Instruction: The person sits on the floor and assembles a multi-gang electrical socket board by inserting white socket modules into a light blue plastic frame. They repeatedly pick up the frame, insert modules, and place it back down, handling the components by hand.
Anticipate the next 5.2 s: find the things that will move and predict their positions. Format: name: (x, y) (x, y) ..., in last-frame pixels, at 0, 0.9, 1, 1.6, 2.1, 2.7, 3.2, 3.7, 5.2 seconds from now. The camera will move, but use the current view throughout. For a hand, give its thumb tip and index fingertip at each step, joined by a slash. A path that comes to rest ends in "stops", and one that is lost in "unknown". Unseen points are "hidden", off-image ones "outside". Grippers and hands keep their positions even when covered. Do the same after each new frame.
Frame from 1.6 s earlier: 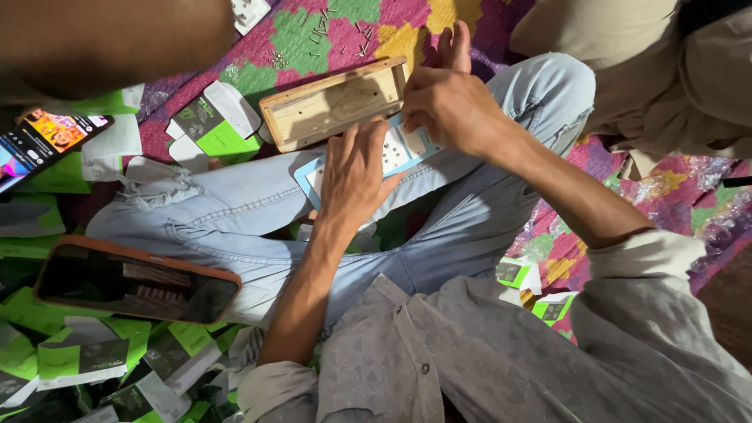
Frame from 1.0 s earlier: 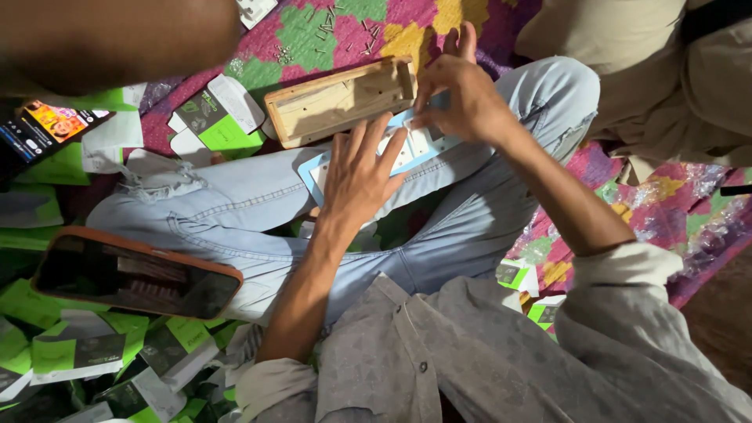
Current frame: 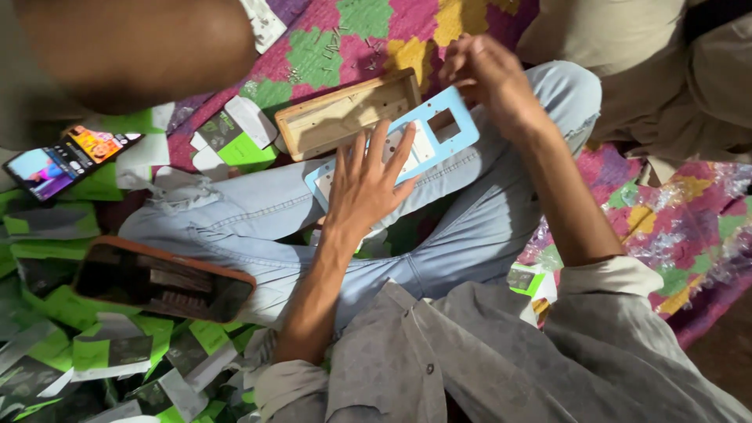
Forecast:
light blue socket board frame: (405, 149) (242, 132) (248, 131) (307, 131) (338, 136) (346, 138) (347, 139) (337, 138) (340, 148)
left hand: (413, 178)/(408, 124) (211, 158)/(253, 106) (220, 156)/(264, 108) (277, 136)/(307, 98) (309, 136)/(349, 121) (317, 135)/(353, 125) (315, 137)/(357, 130) (300, 135)/(342, 117) (333, 135)/(309, 116)
right hand: (477, 43)/(454, 53) (290, 69)/(287, 62) (286, 69)/(284, 59) (365, 84)/(370, 79) (372, 106)/(368, 92) (366, 108)/(365, 92) (360, 116)/(362, 98) (360, 130)/(363, 105) (372, 118)/(360, 106)

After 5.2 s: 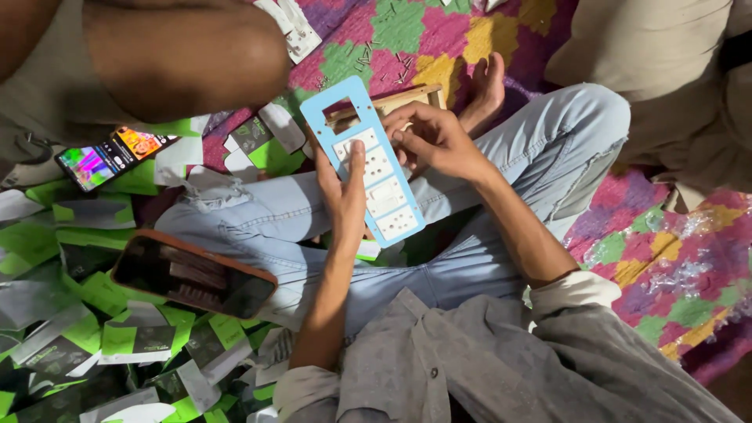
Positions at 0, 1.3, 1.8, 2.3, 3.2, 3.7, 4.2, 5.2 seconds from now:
light blue socket board frame: (364, 161) (361, 159) (365, 161) (368, 162) (350, 145) (269, 143) (309, 139) (373, 145)
left hand: (358, 149)/(336, 129) (354, 143)/(337, 126) (363, 145)/(330, 123) (371, 148)/(353, 133) (362, 163)/(331, 120) (251, 172)/(263, 114) (286, 159)/(299, 107) (370, 158)/(353, 110)
right hand: (397, 135)/(387, 123) (389, 77)/(386, 74) (390, 131)/(384, 129) (374, 139)/(384, 128) (404, 82)/(396, 81) (335, 89)/(326, 83) (339, 87)/(328, 75) (387, 118)/(382, 105)

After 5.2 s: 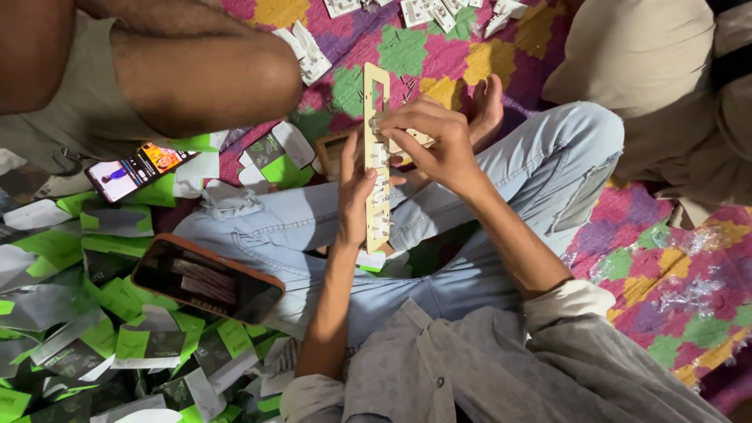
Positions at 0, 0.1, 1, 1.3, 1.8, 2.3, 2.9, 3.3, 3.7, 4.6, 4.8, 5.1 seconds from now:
left hand: (374, 171)/(358, 127) (373, 172)/(358, 127) (372, 174)/(358, 130) (375, 172)/(361, 130) (377, 172)/(361, 130) (376, 172)/(360, 131) (376, 172)/(362, 131) (375, 170)/(362, 132) (385, 174)/(373, 134) stops
right hand: (390, 133)/(384, 120) (389, 133)/(383, 121) (381, 134)/(386, 121) (384, 135)/(385, 122) (383, 134)/(387, 121) (379, 129)/(389, 117) (381, 134)/(389, 124) (378, 130)/(391, 119) (391, 106)/(406, 82) (392, 117)/(395, 81) (391, 127)/(391, 84) (394, 121)/(392, 84)

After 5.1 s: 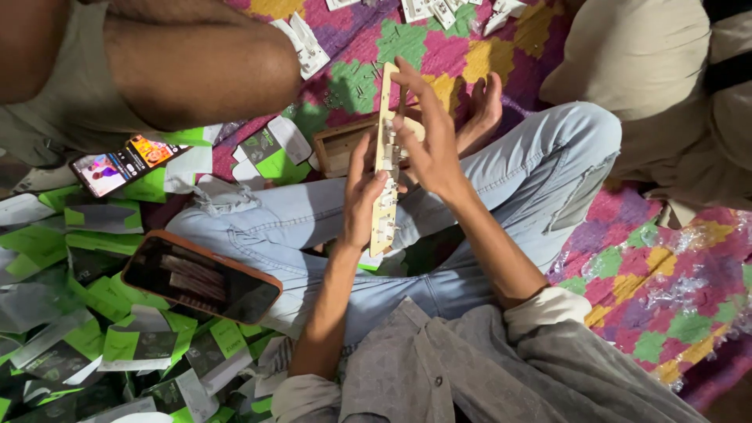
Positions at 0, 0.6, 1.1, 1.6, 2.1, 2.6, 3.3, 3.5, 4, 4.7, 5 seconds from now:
light blue socket board frame: (385, 159) (386, 160) (384, 160) (386, 160) (383, 159) (426, 158) (413, 178) (415, 179) (415, 180) (416, 173) (413, 174)
left hand: (383, 173)/(372, 131) (383, 173)/(372, 130) (382, 173)/(370, 131) (385, 172)/(372, 130) (384, 173)/(370, 130) (424, 205)/(414, 147) (406, 215)/(388, 148) (411, 208)/(394, 155) (422, 208)/(409, 152) (422, 198)/(407, 144) (422, 201)/(407, 146)
right hand: (396, 118)/(395, 80) (393, 115)/(393, 71) (387, 122)/(390, 72) (391, 112)/(393, 69) (387, 121)/(385, 75) (448, 109)/(445, 83) (460, 170)/(474, 131) (451, 167)/(480, 127) (457, 136)/(468, 126) (413, 20)/outside (400, 5)/outside

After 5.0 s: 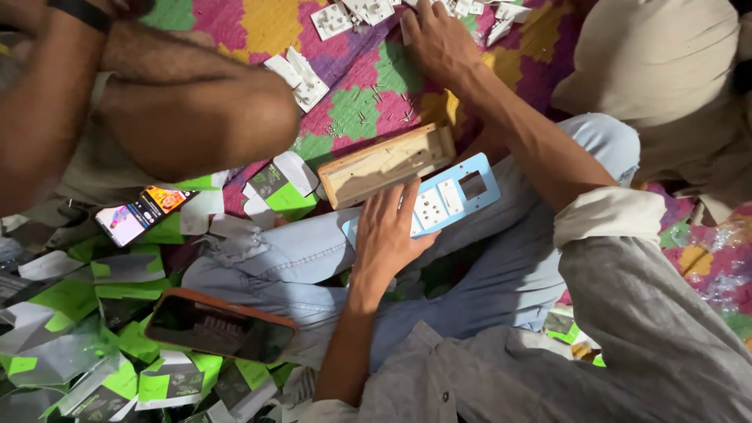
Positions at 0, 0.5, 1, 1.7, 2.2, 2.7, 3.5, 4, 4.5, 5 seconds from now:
white socket module: (409, 31) (458, 90) (481, 197) (475, 195) (474, 198) (468, 195) (478, 193) (481, 196) stops
left hand: (435, 230)/(416, 178) (433, 233)/(415, 181) (437, 236)/(419, 187) (435, 236)/(419, 188) (439, 238)/(420, 188) (434, 238)/(418, 183) (447, 235)/(421, 182) (448, 234)/(421, 183) (448, 236)/(422, 188) (458, 234)/(474, 187)
right hand: (399, 29)/(403, 12) (462, 91)/(472, 74) (499, 202)/(511, 192) (470, 222)/(471, 204) (450, 165)/(451, 152) (370, 125)/(363, 119) (489, 166)/(483, 156) (488, 183)/(482, 175) (482, 177)/(478, 170) (482, 166)/(482, 155)

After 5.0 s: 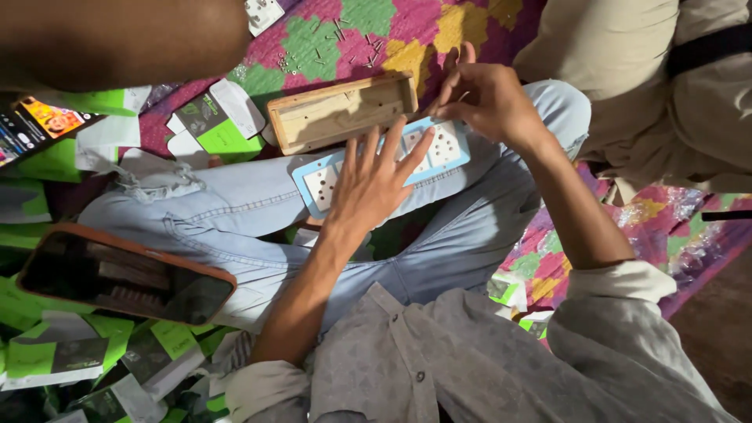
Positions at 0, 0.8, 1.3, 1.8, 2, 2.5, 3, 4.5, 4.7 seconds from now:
light blue socket board frame: (383, 163) (235, 155) (267, 149) (298, 148) (326, 151) (343, 159) (342, 157) stops
white socket module: (443, 143) (173, 100) (228, 91) (268, 88) (308, 90) (332, 98) (332, 99) (323, 99) (319, 97)
left hand: (411, 185)/(433, 130) (182, 152)/(221, 100) (222, 140)/(267, 94) (255, 132)/(299, 92) (290, 128)/(329, 96) (315, 130)/(357, 115) (316, 133)/(356, 119) (303, 133)/(346, 116) (297, 132)/(342, 112)
right hand: (441, 113)/(442, 101) (305, 70)/(296, 66) (300, 67)/(294, 62) (328, 54)/(327, 48) (367, 68)/(365, 58) (378, 92)/(371, 92) (371, 99)/(367, 90) (356, 126)/(351, 94) (356, 129)/(354, 97)

